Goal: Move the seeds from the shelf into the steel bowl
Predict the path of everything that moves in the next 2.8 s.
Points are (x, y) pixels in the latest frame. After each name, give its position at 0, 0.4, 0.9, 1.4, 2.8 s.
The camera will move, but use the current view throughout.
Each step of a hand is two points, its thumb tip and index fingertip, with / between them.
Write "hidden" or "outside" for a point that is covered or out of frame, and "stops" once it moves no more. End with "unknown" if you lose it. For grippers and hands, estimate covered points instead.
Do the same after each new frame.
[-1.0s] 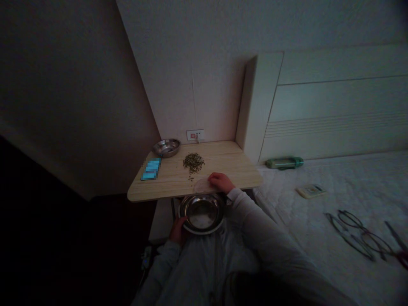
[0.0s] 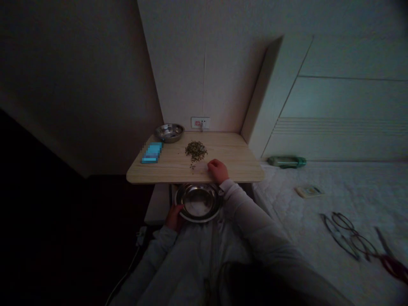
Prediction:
right hand: (209, 165)/(207, 167) (209, 167)/(207, 169) (207, 169)/(206, 170) (207, 169)/(205, 171) (217, 166)/(217, 167)

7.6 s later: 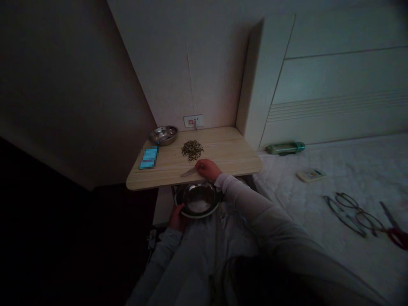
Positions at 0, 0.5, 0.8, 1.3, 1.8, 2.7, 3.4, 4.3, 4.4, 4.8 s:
clear plastic scraper: (189, 172) (193, 172) (194, 172) (200, 166) (217, 164) (212, 173) (206, 164) stops
right hand: (200, 170)/(196, 170) (204, 170)/(200, 170) (206, 171)/(201, 171) (208, 165)/(205, 164) (225, 165)/(224, 163) (221, 172)/(219, 170) (213, 160)/(211, 160) (212, 163)/(210, 164) stops

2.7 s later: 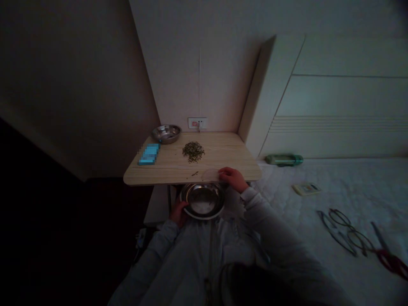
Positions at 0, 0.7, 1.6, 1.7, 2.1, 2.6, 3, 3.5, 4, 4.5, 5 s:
clear plastic scraper: (211, 176) (206, 167) (204, 168) stops
right hand: (220, 176)/(218, 174) (214, 164)/(212, 163) (212, 166)/(210, 167) stops

